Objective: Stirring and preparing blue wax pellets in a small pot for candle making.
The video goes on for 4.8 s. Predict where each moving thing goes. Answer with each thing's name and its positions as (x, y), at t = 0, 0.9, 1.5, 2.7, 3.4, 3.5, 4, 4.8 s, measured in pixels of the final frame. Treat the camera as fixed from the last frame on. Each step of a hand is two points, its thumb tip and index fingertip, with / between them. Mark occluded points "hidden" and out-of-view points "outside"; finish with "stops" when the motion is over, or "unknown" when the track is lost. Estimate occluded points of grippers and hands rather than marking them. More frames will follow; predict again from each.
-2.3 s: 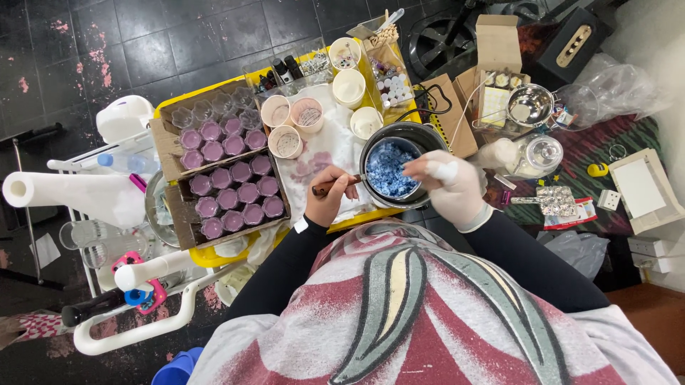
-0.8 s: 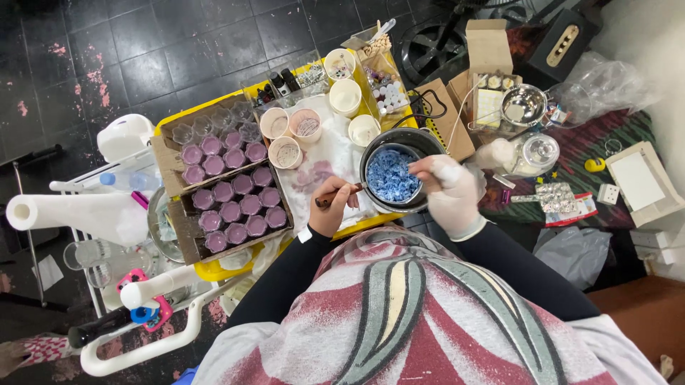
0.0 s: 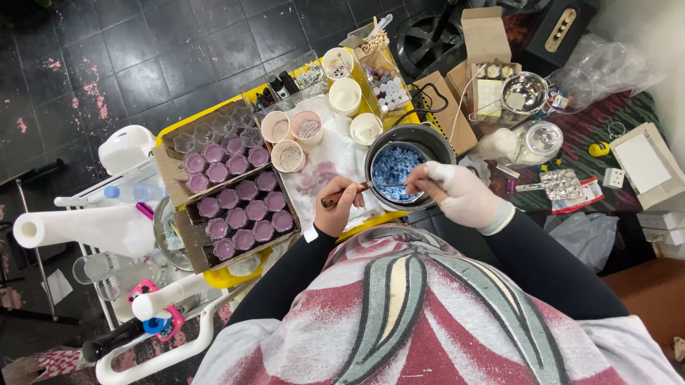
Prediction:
metal stirring spoon: (397, 186) (413, 180) (408, 182) (418, 181) (422, 166) (420, 180) (417, 204) (415, 170)
right hand: (418, 183)/(411, 185) (437, 165)/(427, 169) (421, 162)/(411, 167) (439, 162)/(427, 165) (446, 169)/(437, 166) (435, 182)/(428, 178) (430, 216)/(427, 215) (419, 171)/(430, 176)

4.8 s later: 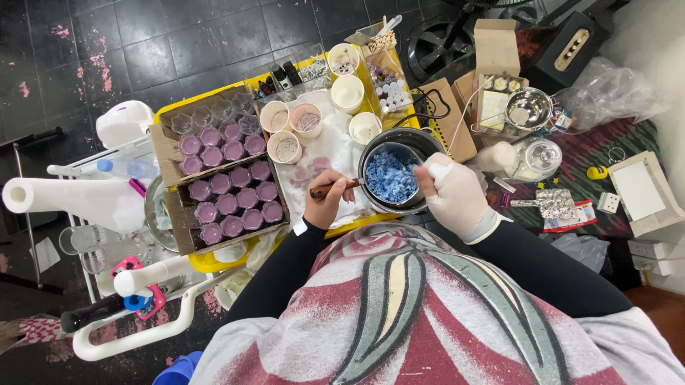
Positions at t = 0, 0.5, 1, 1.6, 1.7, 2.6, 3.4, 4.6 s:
metal stirring spoon: (410, 171) (418, 183) (402, 202) (406, 166) (410, 166) (399, 177) (401, 164) (395, 178)
right hand: (414, 172)/(424, 178) (445, 194)/(436, 193) (427, 197)/(409, 200) (428, 177)/(415, 168) (430, 175)/(419, 168) (419, 178)/(406, 174) (422, 168)/(409, 163) (423, 181)/(401, 176)

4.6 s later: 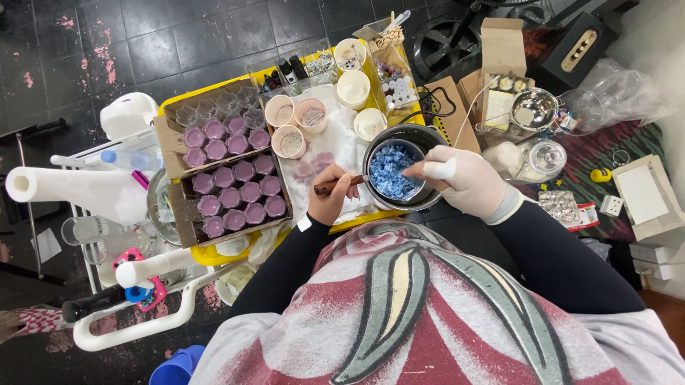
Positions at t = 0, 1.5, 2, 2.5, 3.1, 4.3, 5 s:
metal stirring spoon: (401, 176) (408, 197) (404, 197) (389, 198) (387, 188) (412, 165) (423, 161)
right hand: (429, 180)/(407, 175) (430, 194)/(416, 196) (426, 197)/(414, 195) (411, 212)/(394, 211) (397, 195)/(394, 190) (435, 156)/(424, 153) (453, 143)/(445, 140)

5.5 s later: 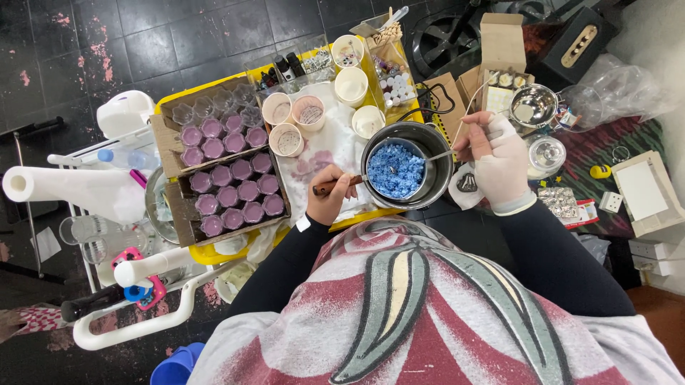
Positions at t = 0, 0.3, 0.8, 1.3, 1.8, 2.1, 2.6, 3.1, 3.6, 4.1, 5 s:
metal stirring spoon: (435, 157) (430, 163) (414, 180) (409, 175) (407, 199) (406, 178) (417, 177) (414, 163) (408, 175) (411, 174) (408, 183)
right hand: (472, 127)/(465, 122) (451, 142)/(441, 134) (440, 183)/(424, 179) (426, 177)/(418, 174) (434, 202)/(417, 201) (435, 178)/(417, 177) (428, 156)/(417, 149) (427, 176)/(427, 172) (423, 174)/(427, 178) (435, 183)/(429, 184) (411, 226)/(414, 217)

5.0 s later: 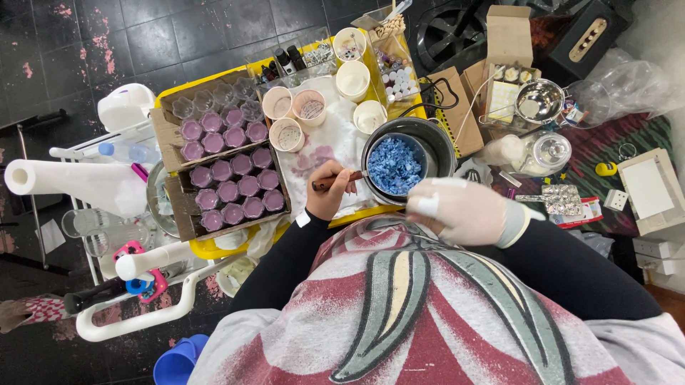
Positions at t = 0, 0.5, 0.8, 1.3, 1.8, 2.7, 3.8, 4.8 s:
metal stirring spoon: (410, 180) (408, 185) (413, 154) (414, 158) (418, 189) (419, 197) (415, 159) (412, 159)
right hand: (413, 224)/(417, 214) (424, 185)/(414, 183) (434, 165)/(429, 164) (442, 172)/(431, 169) (437, 193)/(431, 188) (437, 198)/(428, 201) (436, 167)/(425, 165) (434, 172)/(425, 168)

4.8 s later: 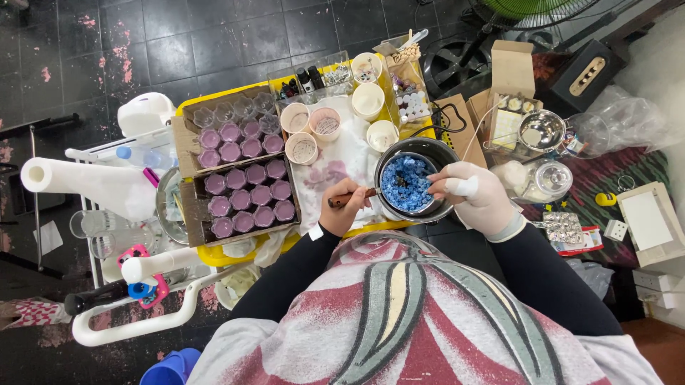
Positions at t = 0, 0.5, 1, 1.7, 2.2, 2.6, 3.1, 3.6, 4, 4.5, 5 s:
metal stirring spoon: (422, 179) (429, 209) (415, 184) (419, 182) (418, 203) (407, 197) (402, 188) (407, 187) (405, 182) (427, 175) (425, 184)
right hand: (442, 192)/(434, 188) (452, 216)/(440, 211) (433, 182)/(430, 178) (431, 195)/(429, 192) (427, 210)/(429, 206) (414, 204)/(412, 203) (413, 204)/(405, 199) (418, 187)/(408, 183) (435, 173)/(427, 170) (438, 186)/(437, 182) (439, 192)/(438, 191)

